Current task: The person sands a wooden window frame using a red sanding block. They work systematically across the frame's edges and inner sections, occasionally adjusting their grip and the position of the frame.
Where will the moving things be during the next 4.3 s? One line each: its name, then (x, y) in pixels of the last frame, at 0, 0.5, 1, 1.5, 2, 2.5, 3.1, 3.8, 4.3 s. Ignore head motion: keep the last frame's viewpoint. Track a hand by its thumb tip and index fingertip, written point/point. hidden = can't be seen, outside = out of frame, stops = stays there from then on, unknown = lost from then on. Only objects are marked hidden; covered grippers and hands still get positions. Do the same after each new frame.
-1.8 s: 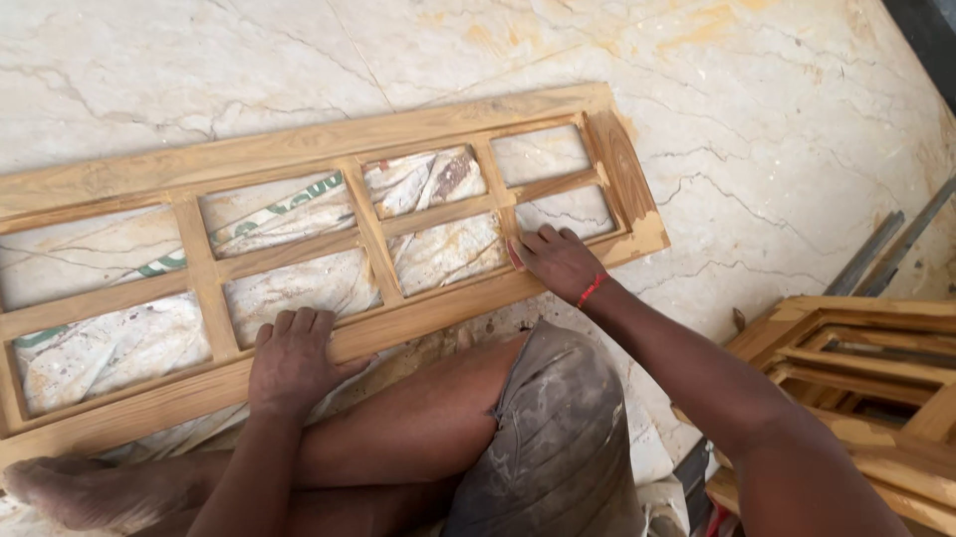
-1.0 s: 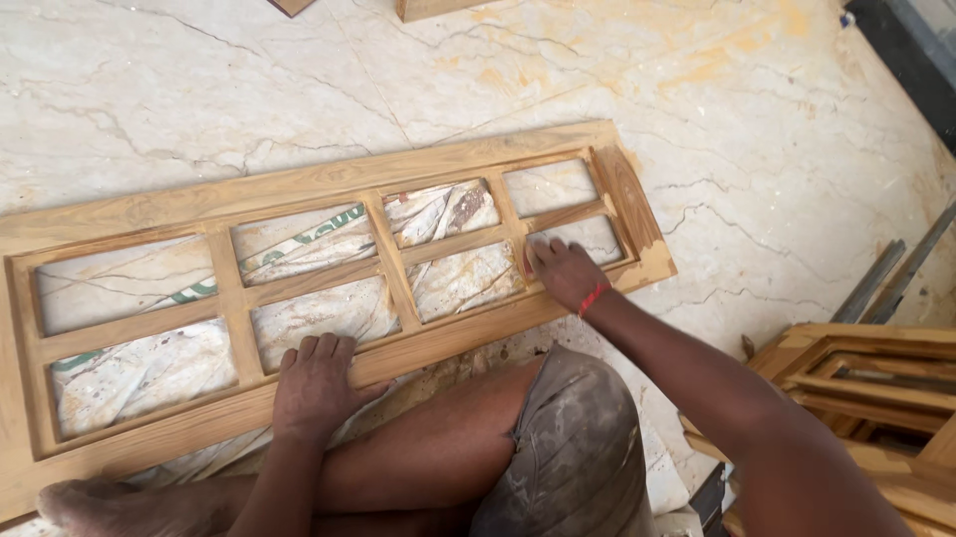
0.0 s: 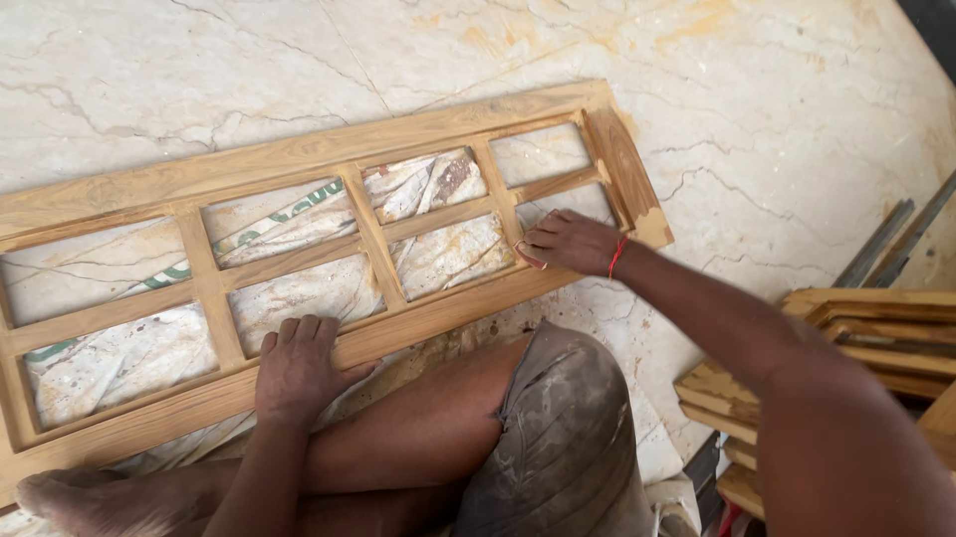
folded red sandpaper: (530, 255) (524, 230) (519, 225) (521, 254) (519, 223) (514, 243) (514, 181) (524, 179) (523, 193)
right hand: (551, 263)/(527, 258) (528, 234)/(526, 218) (521, 253)/(520, 235) (524, 252)/(520, 243) (521, 255)/(520, 235) (523, 258)/(527, 242) (495, 182)/(515, 172) (512, 169)/(523, 174) (517, 189)/(544, 168)

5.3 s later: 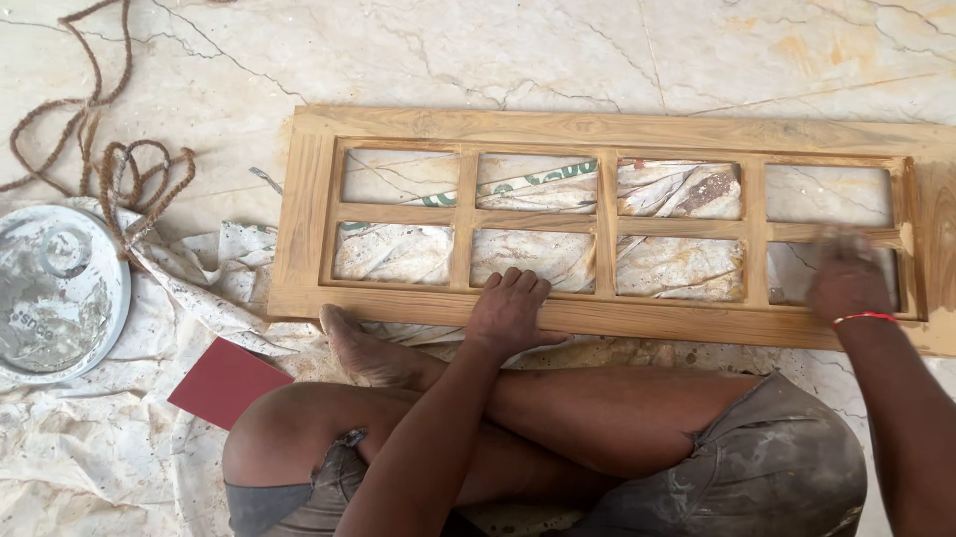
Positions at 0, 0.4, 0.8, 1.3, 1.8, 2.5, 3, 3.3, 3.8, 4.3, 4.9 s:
wooden eight-pane window frame: (606, 224) (614, 233) (636, 248) (634, 244) (632, 237) (633, 245) (634, 244) (635, 237) (635, 244) (633, 243) (627, 239)
folded red sandpaper: (795, 253) (791, 256) (813, 265) (916, 254) (922, 248) (912, 260) (923, 263) (941, 244) (943, 244) (937, 244) (918, 237)
left hand: (566, 344)/(542, 293) (571, 348)/(548, 294) (592, 360)/(569, 309) (591, 359)/(568, 312) (591, 356)/(565, 308) (593, 357)/(567, 308) (594, 357)/(568, 309) (592, 357)/(566, 305) (593, 358)/(564, 309) stops
right hand: (818, 280)/(817, 232) (810, 286)/(800, 250) (843, 298)/(839, 273) (861, 287)/(865, 250) (876, 289)/(888, 262) (893, 282)/(913, 250) (877, 292)/(936, 251) (901, 264)/(929, 252) (925, 253)/(940, 237) (938, 263)/(934, 259) (923, 252)/(922, 244)

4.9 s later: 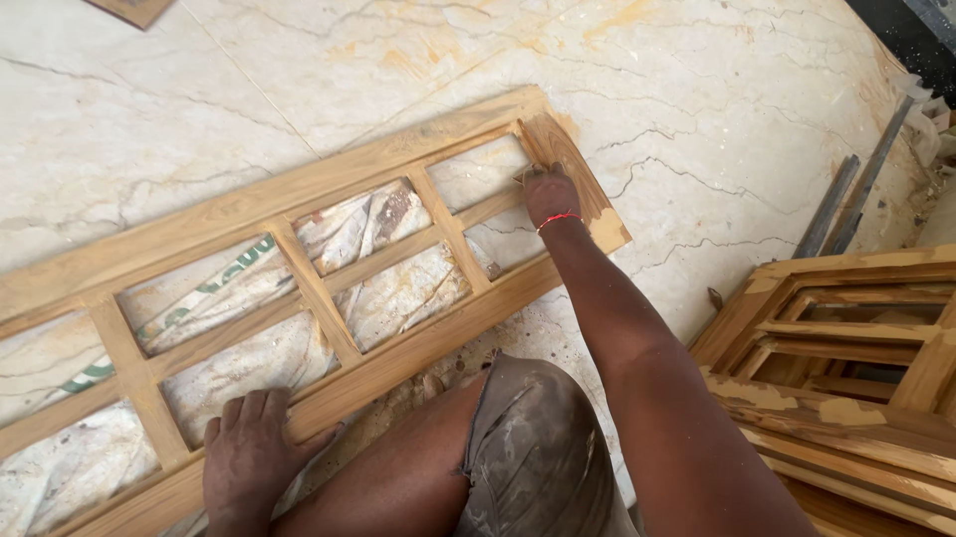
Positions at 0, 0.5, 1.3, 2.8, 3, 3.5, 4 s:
folded red sandpaper: (530, 175) (538, 182) (510, 213) (487, 221) (461, 247) (446, 238) (436, 188)
right hand: (537, 184)/(535, 178) (543, 192)/(543, 185) (523, 208)/(527, 197) (488, 254)/(478, 231) (486, 259)/(471, 238) (468, 257)/(454, 226) (456, 222)/(441, 201)

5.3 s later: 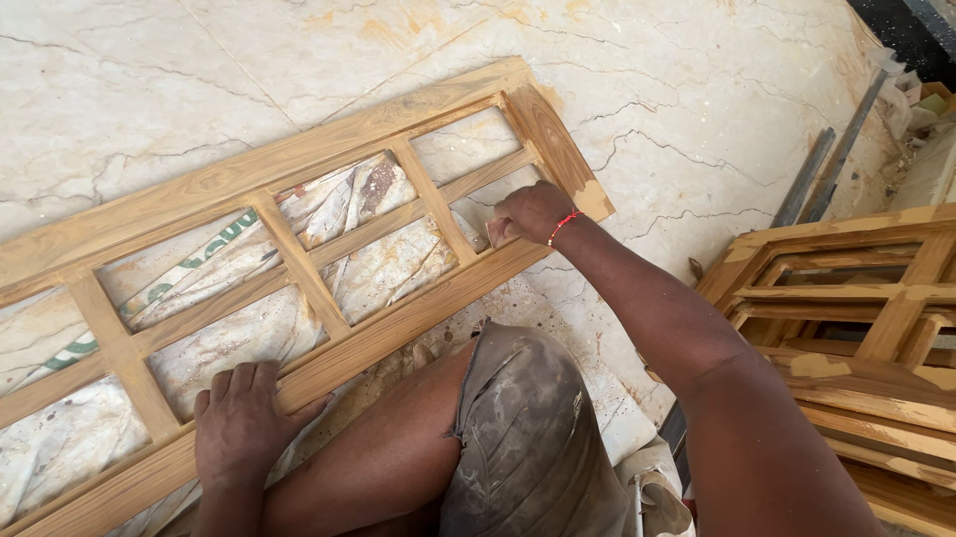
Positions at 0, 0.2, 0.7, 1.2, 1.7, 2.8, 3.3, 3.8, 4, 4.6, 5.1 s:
wooden eight-pane window frame: (300, 267) (299, 266) (308, 270) (232, 289) (138, 344) (108, 353) (115, 350) (122, 349) (123, 355) (73, 382) (73, 382)
folded red sandpaper: (497, 233) (553, 159) (591, 206) (563, 212) (516, 243) (424, 213) (425, 223) (413, 199) (417, 210) (215, 380) (216, 441)
left hand: (326, 403)/(271, 371) (324, 405)/(268, 374) (328, 412)/(284, 373) (246, 449)/(198, 401) (164, 505)/(111, 454) (313, 401)/(268, 358) (315, 400)/(272, 358) (317, 400)/(271, 360) (318, 403)/(271, 360) (181, 399)/(204, 383) (137, 448)/(187, 410)
right hand: (506, 229)/(507, 223) (553, 169)/(546, 163) (585, 196)/(587, 194) (554, 209)/(558, 206) (510, 233)/(516, 232) (432, 229)/(440, 217) (439, 255)/(428, 219) (429, 224)/(414, 193) (424, 220)/(411, 203) (242, 378)/(242, 365) (224, 397)/(201, 399)

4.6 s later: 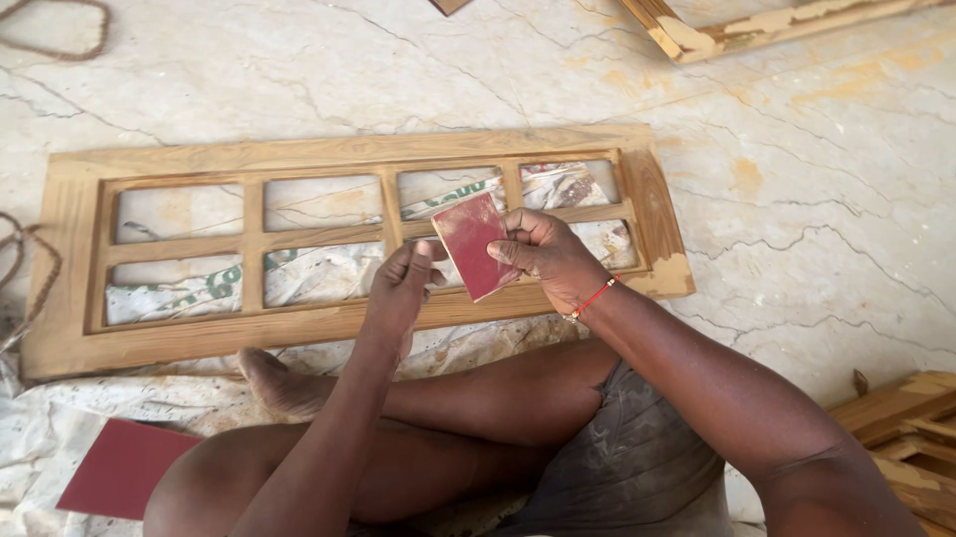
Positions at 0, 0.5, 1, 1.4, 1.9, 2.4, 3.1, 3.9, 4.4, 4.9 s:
wooden eight-pane window frame: (393, 230) (393, 230) (393, 230) (393, 230) (393, 230) (393, 230) (393, 230) (393, 230) (387, 207) (387, 206)
folded red sandpaper: (476, 246) (456, 288) (447, 280) (449, 287) (444, 283) (448, 289) (444, 289) (519, 191) (626, 199) (618, 204)
left hand: (435, 257)/(446, 257) (422, 265)/(446, 261) (442, 276)/(439, 266) (448, 282)/(442, 276) (431, 266)/(428, 276) (439, 274)/(433, 270) (430, 266)/(429, 269) (432, 263)/(418, 250) (406, 247)/(368, 226) (398, 250)/(369, 231)
right hand: (495, 251)/(494, 245) (472, 262)/(458, 257) (468, 257)/(453, 258) (458, 270)/(462, 277) (448, 270)/(447, 271) (453, 272)/(464, 275) (452, 266)/(464, 275) (528, 188)/(517, 187) (633, 217)/(633, 208) (621, 224)/(628, 198)

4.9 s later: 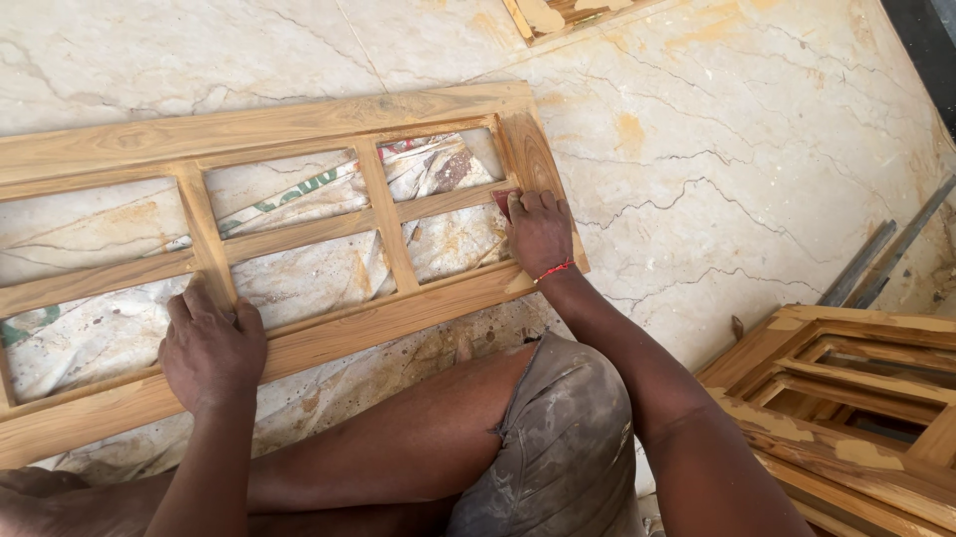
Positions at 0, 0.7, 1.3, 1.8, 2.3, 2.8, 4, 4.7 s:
folded red sandpaper: (505, 201) (507, 190) (494, 161) (500, 166) (494, 157) (483, 135) (443, 135) (449, 123)
right hand: (511, 223)/(514, 194) (517, 216)/(515, 183) (505, 184)/(502, 156) (507, 190)/(503, 160) (505, 182)/(503, 154) (502, 168)/(496, 144) (458, 136)/(462, 135) (464, 133)/(463, 128)

